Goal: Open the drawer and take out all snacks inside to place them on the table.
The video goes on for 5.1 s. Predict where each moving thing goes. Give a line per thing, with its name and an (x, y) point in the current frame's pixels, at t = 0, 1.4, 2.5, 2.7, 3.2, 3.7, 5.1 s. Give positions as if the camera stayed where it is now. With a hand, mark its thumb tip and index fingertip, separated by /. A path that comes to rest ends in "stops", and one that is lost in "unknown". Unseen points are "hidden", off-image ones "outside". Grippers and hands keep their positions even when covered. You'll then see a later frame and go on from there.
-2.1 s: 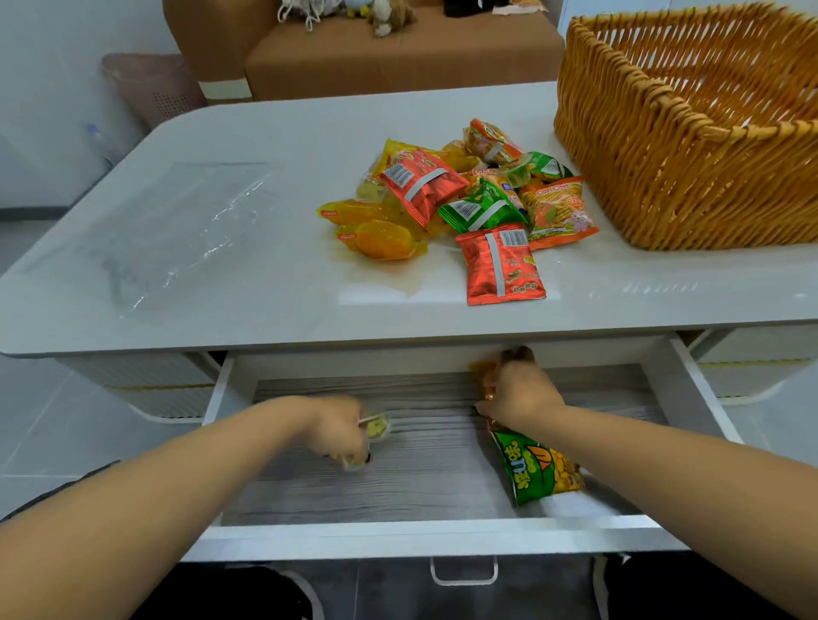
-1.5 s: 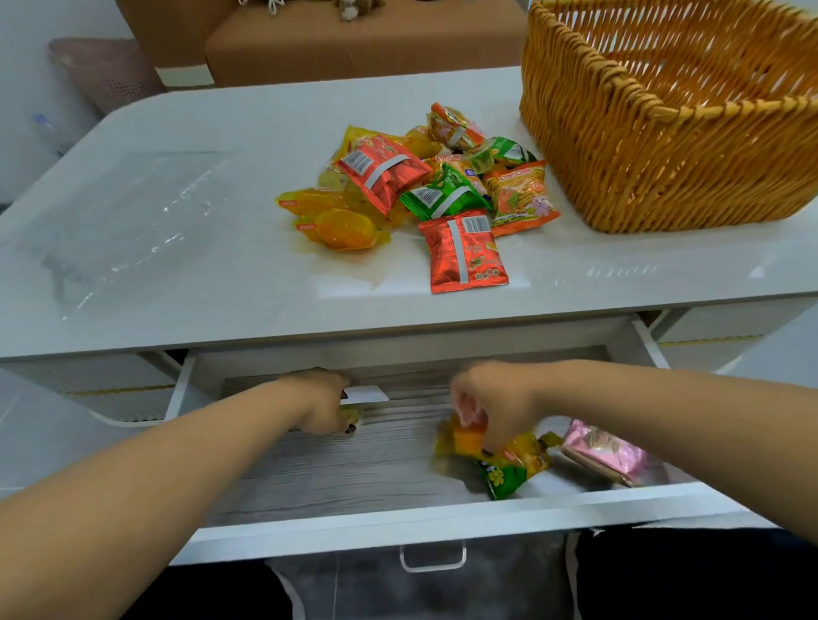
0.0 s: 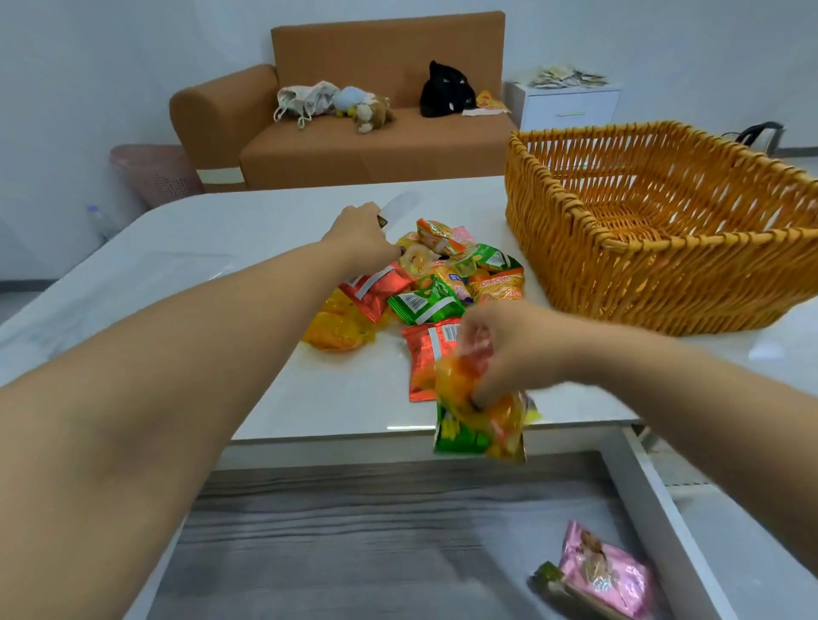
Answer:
green snack bag: (470, 432) (427, 230) stops
orange jelly packets: (473, 390) (481, 257) stops
white packet with black label: (396, 208) (413, 271) stops
pink and green snack packets: (601, 573) (601, 573) (522, 555) (487, 481) (373, 242) (286, 268) (286, 268)
left hand: (400, 247)/(377, 224) (406, 340)/(388, 276) (383, 592)/(404, 493) (324, 460)/(319, 368) (305, 378)/(245, 273) (305, 384)/(272, 303) (367, 522)/(342, 400)
right hand: (471, 405)/(457, 361) (521, 430)/(528, 422) (544, 576)/(546, 564) (481, 509)/(475, 476) (336, 222)/(356, 223) (337, 264)/(353, 208) (431, 504)/(457, 395)

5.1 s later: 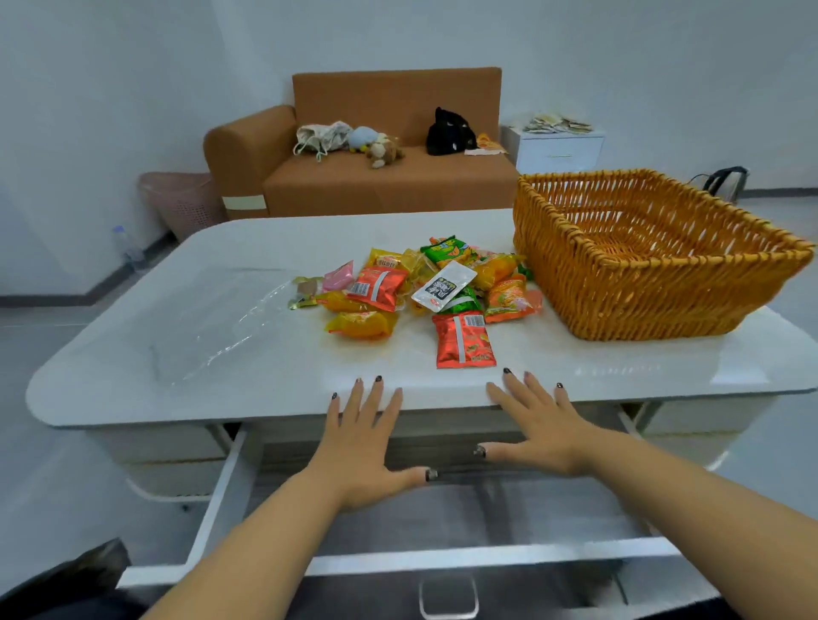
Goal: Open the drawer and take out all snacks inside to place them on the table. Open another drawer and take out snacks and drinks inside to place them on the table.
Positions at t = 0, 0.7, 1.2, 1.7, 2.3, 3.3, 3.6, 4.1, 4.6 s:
white drawer with handle: (428, 511) (428, 511) (440, 449) (436, 447) (437, 427) hidden hidden hidden hidden
left hand: (431, 466)/(400, 382) (417, 559)/(413, 401) (415, 438)/(398, 378) (410, 426)/(398, 380) (429, 365)/(428, 333) (487, 43)/(463, 54) outside/(494, 2) (574, 3)/(533, 11) (634, 53)/(585, 58)
right hand: (481, 450)/(488, 380) (500, 539)/(481, 403) (473, 440)/(492, 402) (495, 448)/(502, 405) (472, 360)/(469, 316) (530, 55)/(531, 57) outside (617, 6)/(603, 23) (665, 50)/(635, 60)

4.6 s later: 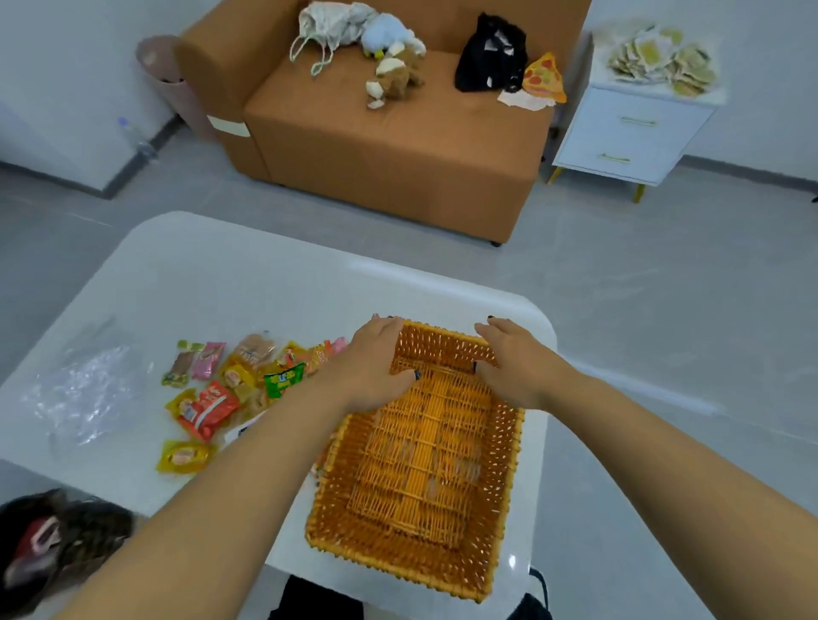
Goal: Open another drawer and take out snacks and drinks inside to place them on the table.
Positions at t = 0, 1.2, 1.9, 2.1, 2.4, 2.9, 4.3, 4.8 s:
white drawer with handle: hidden hidden (370, 258) (370, 258) (370, 258) (370, 258) (344, 270) (344, 243)
left hand: (416, 366)/(400, 311) (537, 229)/(506, 211) (519, 177)/(483, 180) (497, 177)/(462, 185) (446, 189)/(425, 200) (391, 207)/(367, 228) (400, 244)/(386, 253) (390, 242)/(389, 251)
right hand: (472, 358)/(476, 317) (566, 213)/(549, 206) (537, 140)/(514, 142) (508, 144)/(490, 151) (453, 151)/(434, 160) (386, 183)/(370, 195) (365, 243)/(348, 269) (362, 230)/(355, 242)

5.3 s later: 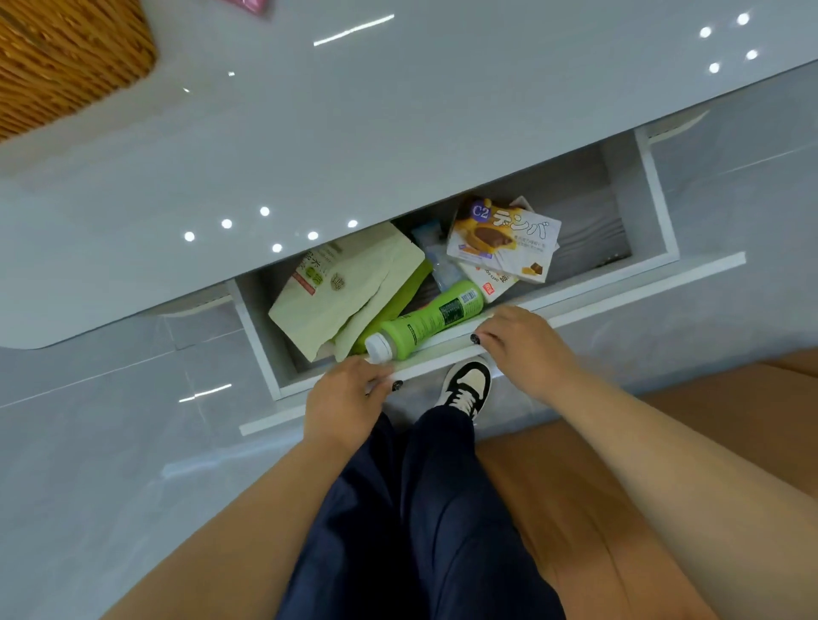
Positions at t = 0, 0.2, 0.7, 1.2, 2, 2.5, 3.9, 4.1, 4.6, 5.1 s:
large pale green snack pouches: (348, 289) (348, 289) (340, 282) (310, 312) (268, 12) outside (287, 18) stops
green drink bottle: (427, 321) (427, 321) (427, 321) (427, 321) (427, 321) (427, 321) (416, 315) (409, 315) (376, 314) (411, 256)
white and brown C2 biscuit boxes: (504, 240) (504, 240) (504, 240) (504, 240) (504, 240) (504, 240) (473, 249) (481, 241) (457, 262) (456, 276)
left hand: (386, 375)/(389, 365) (367, 342)/(373, 346) (316, 286)/(303, 278) (311, 380)/(315, 372) outside (238, 72)/outside (386, 338)/(377, 305) (370, 338)/(364, 309) (373, 350)/(349, 354) (417, 283)/(392, 273)
right hand: (481, 330)/(481, 338) (477, 321)/(471, 324) (427, 306)/(412, 306) (365, 311)/(341, 269) outside (382, 15)/outside (477, 277)/(519, 204) (485, 280)/(502, 244) (489, 288)/(471, 242) (477, 303)/(472, 243)

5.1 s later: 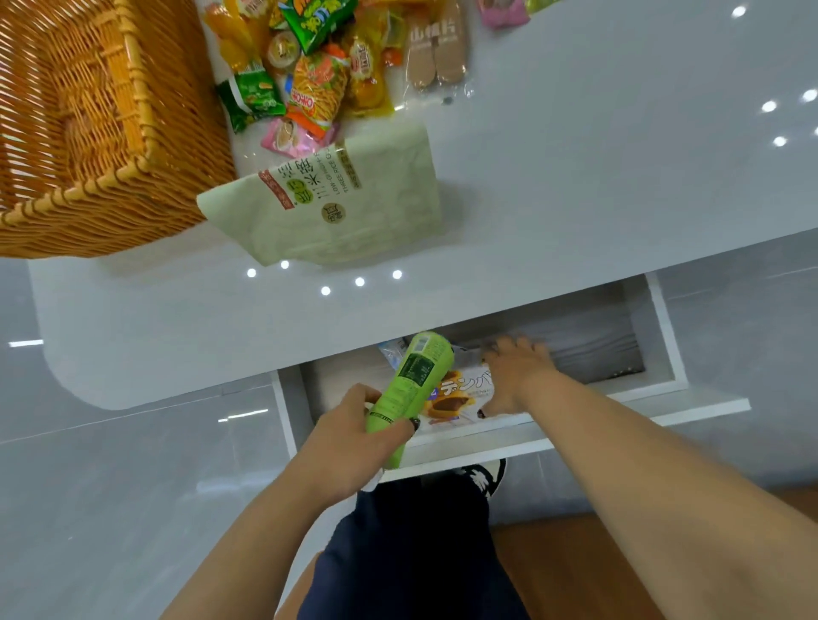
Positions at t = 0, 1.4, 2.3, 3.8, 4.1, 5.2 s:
green drink bottle: (409, 394) (372, 125) stops
white and brown C2 biscuit boxes: (458, 394) (522, 183) (525, 89) stops
blue snack packets: (392, 352) (392, 352) (461, 343) (461, 330) (511, 93) (461, 97)
left hand: (412, 417)/(394, 401) (288, 93)/(301, 66) (420, 365)/(435, 347) (419, 372)/(416, 342) (428, 193)/(421, 143) (379, 380)/(303, 422)
right hand: (479, 412)/(483, 350) (546, 217)/(526, 222) (568, 284)/(563, 291) (485, 336)/(464, 321) (523, 122)/(520, 105) (536, 392)/(524, 385)

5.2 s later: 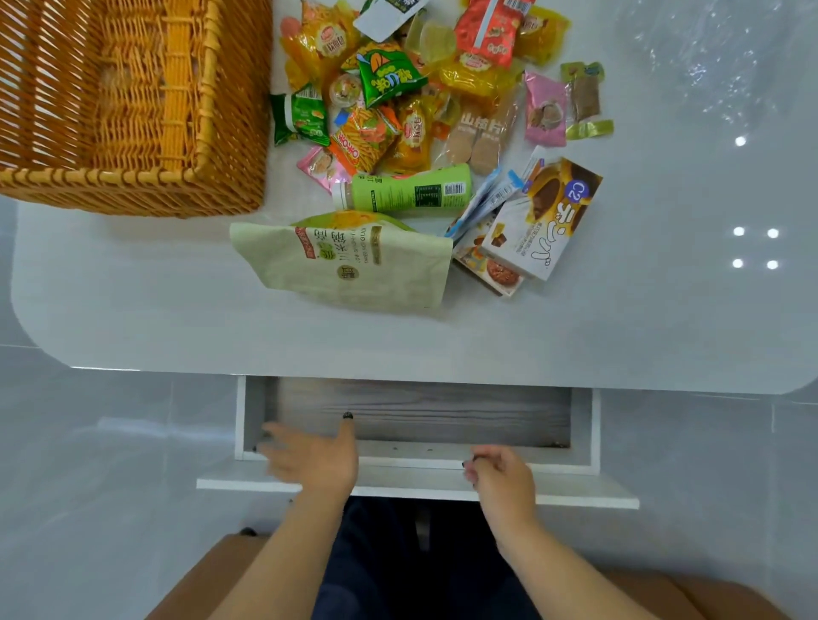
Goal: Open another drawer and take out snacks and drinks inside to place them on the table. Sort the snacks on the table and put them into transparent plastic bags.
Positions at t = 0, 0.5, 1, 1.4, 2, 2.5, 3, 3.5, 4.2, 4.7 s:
white drawer with handle: (419, 435) (417, 436) (418, 398) hidden hidden hidden hidden hidden hidden hidden
left hand: (344, 414)/(262, 433) (330, 396)/(314, 454) (348, 339)/(341, 378) (356, 354)/(330, 372) (328, 379)/(331, 390) (137, 386)/(155, 329) (6, 154)/(53, 98) outside outside outside
right hand: (476, 464)/(468, 455) (496, 425)/(497, 452) (485, 359)/(474, 386) (473, 359)/(481, 366) (409, 384)/(412, 385) (244, 392)/(267, 322) (103, 198)/(154, 124) (0, 108)/(79, 77) outside outside

